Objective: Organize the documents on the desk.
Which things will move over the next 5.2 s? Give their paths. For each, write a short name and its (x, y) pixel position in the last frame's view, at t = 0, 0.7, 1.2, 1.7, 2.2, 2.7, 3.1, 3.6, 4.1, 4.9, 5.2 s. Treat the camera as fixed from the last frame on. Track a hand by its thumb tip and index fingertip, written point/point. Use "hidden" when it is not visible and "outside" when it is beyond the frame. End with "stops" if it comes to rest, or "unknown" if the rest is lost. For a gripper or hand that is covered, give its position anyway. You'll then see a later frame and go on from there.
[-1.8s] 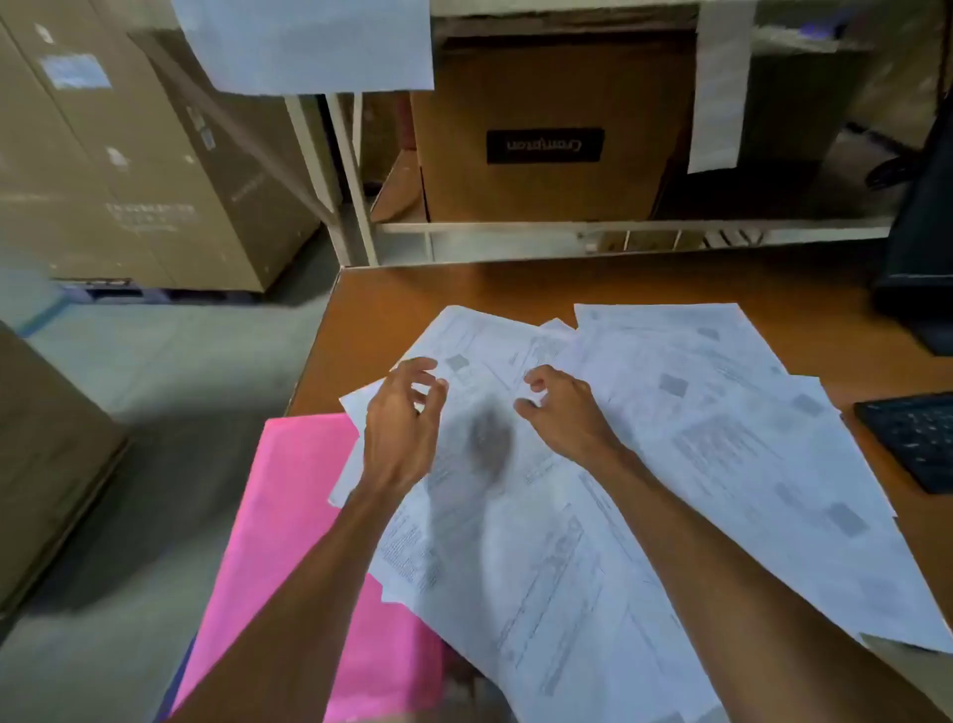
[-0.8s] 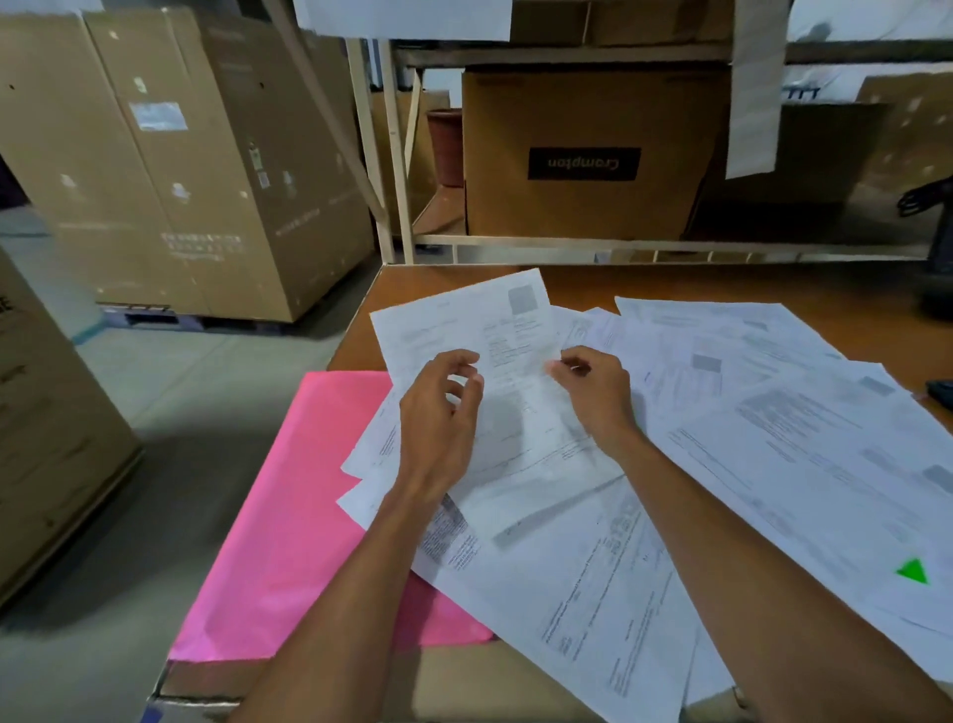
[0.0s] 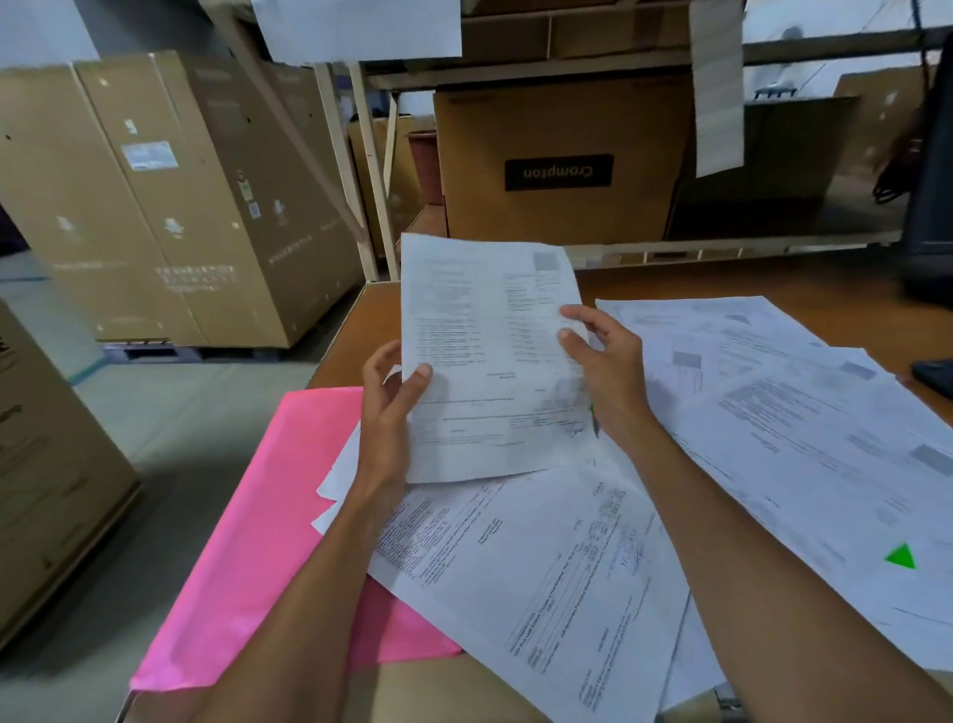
white itemized invoice sheet: (494, 361) (508, 382) (509, 394) (514, 402) (568, 390) (553, 413) (526, 394) (540, 409) (543, 413) (514, 405) (529, 412)
white signed invoice with QR code: hidden hidden (708, 466) (736, 478) (740, 484) (749, 486) (725, 466) (732, 473) (736, 481) (686, 328) (765, 304)
left hand: (431, 366)/(407, 341) (454, 394)/(456, 362) (480, 400)/(463, 347) (478, 401)/(459, 349) (520, 392)/(499, 343) (506, 391)/(485, 346) (483, 380)/(458, 336) (493, 385)/(471, 339) (499, 389)/(479, 342) (493, 398)/(478, 350) (494, 401)/(481, 354)
right hand: (566, 332)/(562, 313) (559, 372)/(553, 330) (662, 386)/(688, 372) (718, 410)/(742, 391) (678, 413)/(694, 384) (681, 412)/(700, 379) (690, 413)/(721, 378) (712, 420)/(762, 390) (737, 436)/(755, 386) (760, 346)/(761, 314) (822, 327)/(821, 317)

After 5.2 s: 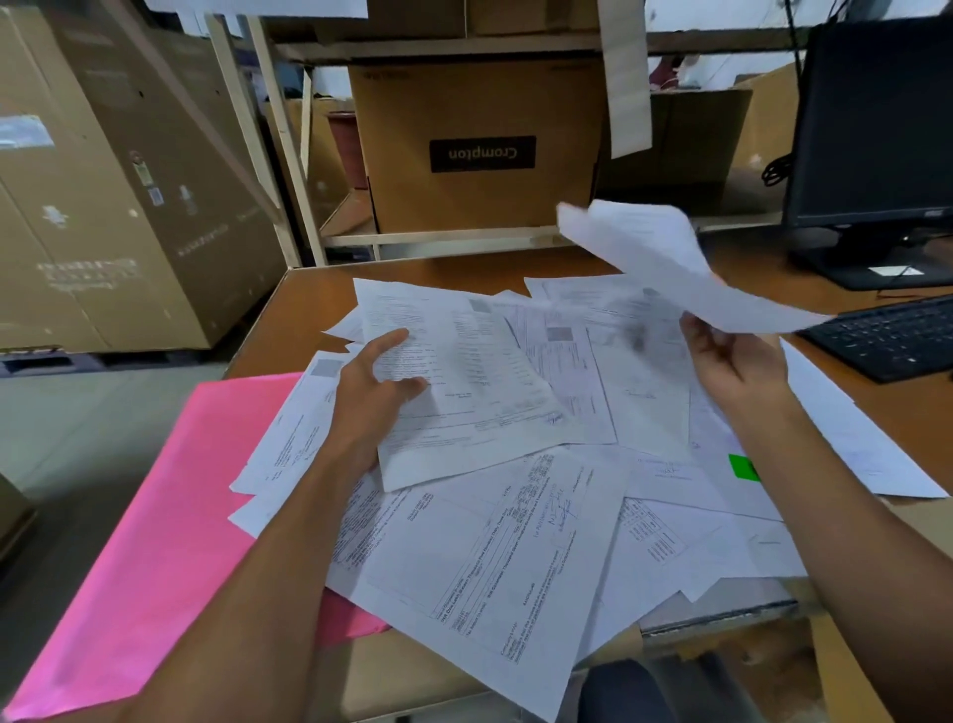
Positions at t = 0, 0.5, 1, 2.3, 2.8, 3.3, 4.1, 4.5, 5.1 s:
white signed invoice with QR code: (670, 268) (498, 385) (497, 394) (446, 397) (440, 403) (391, 413) hidden hidden hidden
printed form with green sticker and QR code: (573, 380) hidden hidden (565, 379) (574, 377) (509, 379) (452, 410) (455, 413) (439, 407)
half-blank white sheet with table: (643, 380) (643, 380) (643, 380) (643, 380) (643, 380) (643, 380) (643, 380) (605, 392) (591, 337)
left hand: (424, 378)/(409, 332) (406, 324)/(434, 327) (445, 388)/(439, 330) (396, 383)/(389, 344) (389, 387)/(375, 345) (384, 380)/(375, 339) (399, 396)/(387, 346) (399, 390)/(377, 343) (392, 393)/(376, 342)
right hand: (717, 286)/(717, 278) (554, 370)/(556, 346) (560, 374)/(556, 349) (603, 353)/(586, 342) (610, 334)/(597, 306) (574, 348)/(562, 303) (548, 353)/(561, 325) (612, 363)/(660, 349) (622, 325)/(613, 298)

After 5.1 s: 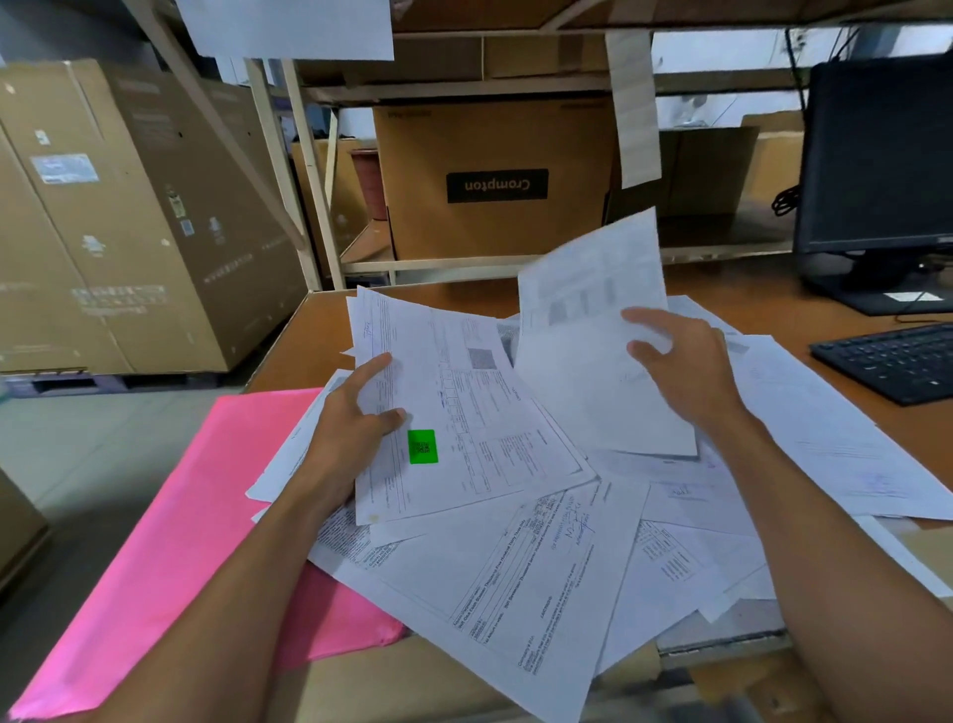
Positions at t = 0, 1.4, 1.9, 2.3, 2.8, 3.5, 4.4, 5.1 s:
half-blank white sheet with table: (603, 343) (469, 408) (473, 400) (475, 407) hidden hidden hidden hidden
stamped letter with green sticker: (685, 484) (676, 440) (677, 408) (692, 269) (499, 406) (477, 408) (472, 410) hidden
white signed invoice with QR code: hidden hidden hidden hidden (656, 354) (650, 376) (651, 269) (481, 420)
left hand: (406, 407)/(392, 357) (416, 420)/(413, 353) (417, 417)/(414, 352) (407, 392)/(413, 349) (401, 359)/(416, 350) (405, 400)/(429, 364) (405, 400)/(426, 365) (427, 401)/(408, 351)
right hand: (634, 343)/(625, 317) (670, 388)/(680, 374) (719, 383)/(707, 355) (741, 286)/(756, 244) (576, 385)/(566, 360) (649, 378)/(700, 379) (713, 271)/(720, 238) (538, 380)/(535, 339)

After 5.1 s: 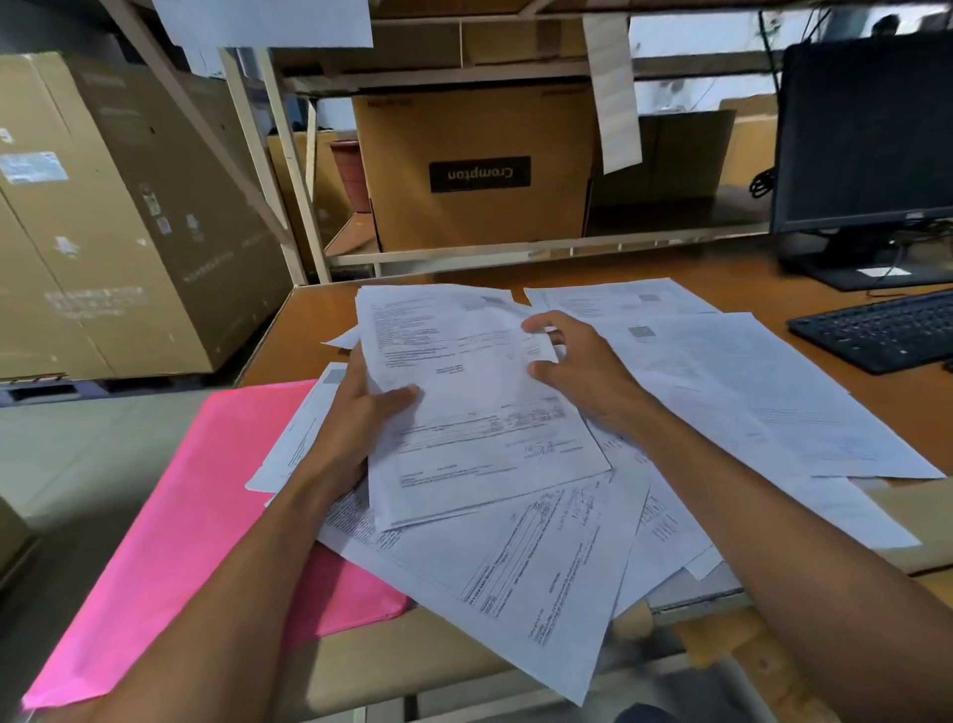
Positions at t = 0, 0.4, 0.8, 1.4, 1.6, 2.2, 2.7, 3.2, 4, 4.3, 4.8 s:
white signed invoice with QR code: (474, 402) (422, 358) (392, 343) (455, 404) (460, 405) (460, 407) (420, 407) hidden hidden hidden hidden
white signed invoice with QR code: (521, 566) (521, 566) (478, 516) (635, 422) (637, 416) (621, 330) (531, 361) (464, 391) (435, 367) (434, 371) (455, 385)
white signed invoice with QR code: hidden hidden hidden hidden hidden hidden hidden hidden (575, 370) (589, 367) (588, 356)
left hand: (420, 387)/(399, 339) (372, 383)/(311, 306) (343, 380)/(326, 332) (402, 404)/(410, 350) (405, 407)/(409, 351) (405, 408)/(409, 352) (393, 365)/(408, 344) (407, 404)/(393, 322) (365, 393)/(361, 333) (362, 399)/(363, 340) (380, 402)/(388, 347)
right hand: (528, 363)/(523, 323) (584, 361)/(574, 344) (511, 497)/(490, 440) (628, 399)/(650, 381) (627, 401)/(656, 373) (679, 302)/(660, 287) (552, 356)/(551, 330) (529, 369)/(529, 340) (618, 356)/(647, 378) (603, 375)/(631, 356) (642, 357)/(633, 348)

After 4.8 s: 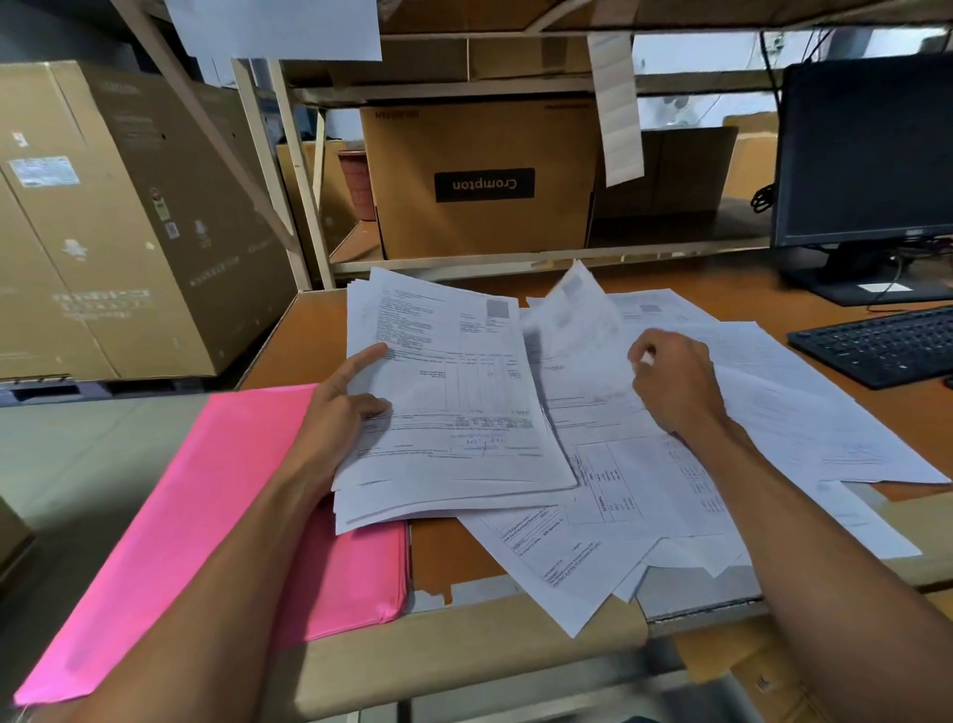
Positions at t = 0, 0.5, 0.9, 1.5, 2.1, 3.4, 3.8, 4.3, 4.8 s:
white signed invoice with QR code: (588, 365) (594, 353) (663, 248) (465, 399) (406, 373) (416, 378) stops
white signed invoice with QR code: hidden hidden hidden hidden hidden (570, 361) (556, 341) (577, 326) (583, 355)
left hand: (380, 407)/(390, 353) (383, 404)/(391, 349) (382, 401)/(389, 348) (404, 382)/(388, 337) (342, 394)/(332, 340) (353, 392)/(342, 338) stops
right hand: (642, 367)/(632, 358) (627, 357)/(609, 334) (656, 305)/(662, 275) (526, 409)/(512, 364) (609, 374)/(604, 354) (586, 381)/(629, 385) (611, 357)/(600, 347) (634, 322)/(635, 301) (599, 333)/(600, 298)

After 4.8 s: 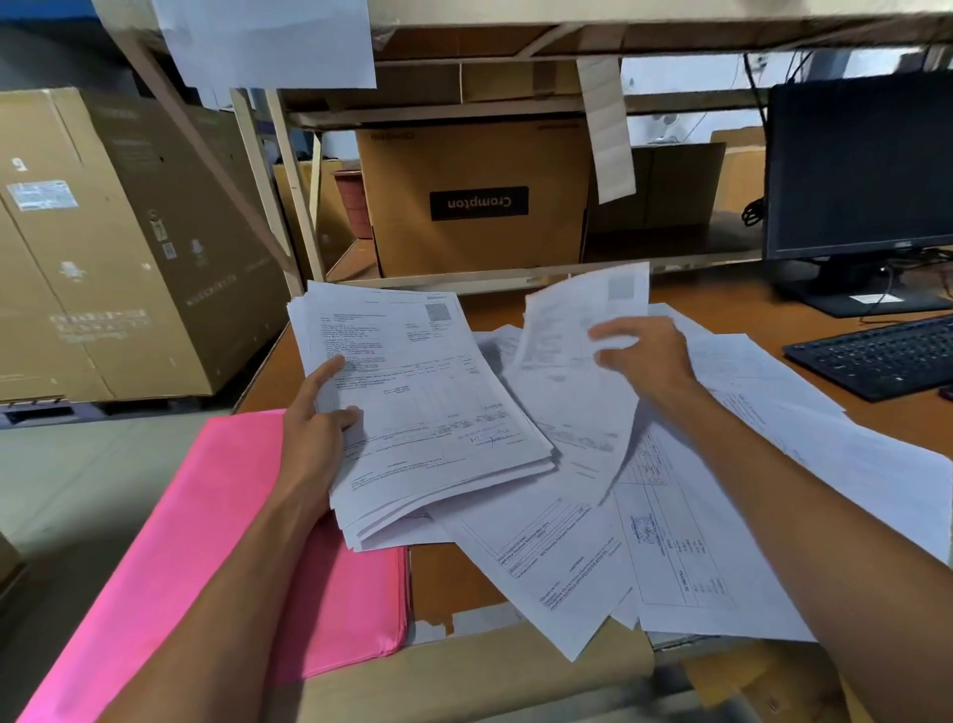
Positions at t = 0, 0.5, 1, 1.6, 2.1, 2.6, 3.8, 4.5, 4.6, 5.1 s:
white signed invoice with QR code: (420, 400) (439, 407) hidden hidden hidden hidden hidden hidden hidden hidden
white signed invoice with QR code: (581, 373) (555, 281) (466, 409) (443, 418) (448, 411) (450, 432) hidden hidden hidden hidden
white table sheet with blue stamp: (700, 522) (700, 522) (700, 522) (714, 506) (644, 425) (632, 416) (456, 414) (455, 407) (458, 410) (463, 420)
faintly printed sheet with QR code: hidden hidden hidden hidden hidden hidden (698, 441) (750, 457) (733, 436) (592, 282)
left hand: (354, 415)/(347, 359) (367, 412)/(369, 359) (391, 391)/(392, 356) (382, 412)/(379, 357) (381, 405)/(370, 333) (392, 417)/(386, 377) (399, 422)/(400, 368) (396, 417)/(392, 363) (398, 417)/(391, 364) (396, 396)/(402, 370)
right hand: (596, 350)/(596, 316) (582, 311)/(571, 286) (507, 376)/(498, 361) (615, 450)/(622, 412) (595, 425)/(619, 399) (656, 422)/(680, 403) (614, 366)/(605, 351) (728, 410)/(714, 398) (727, 374)/(705, 365) (601, 323)/(602, 284)

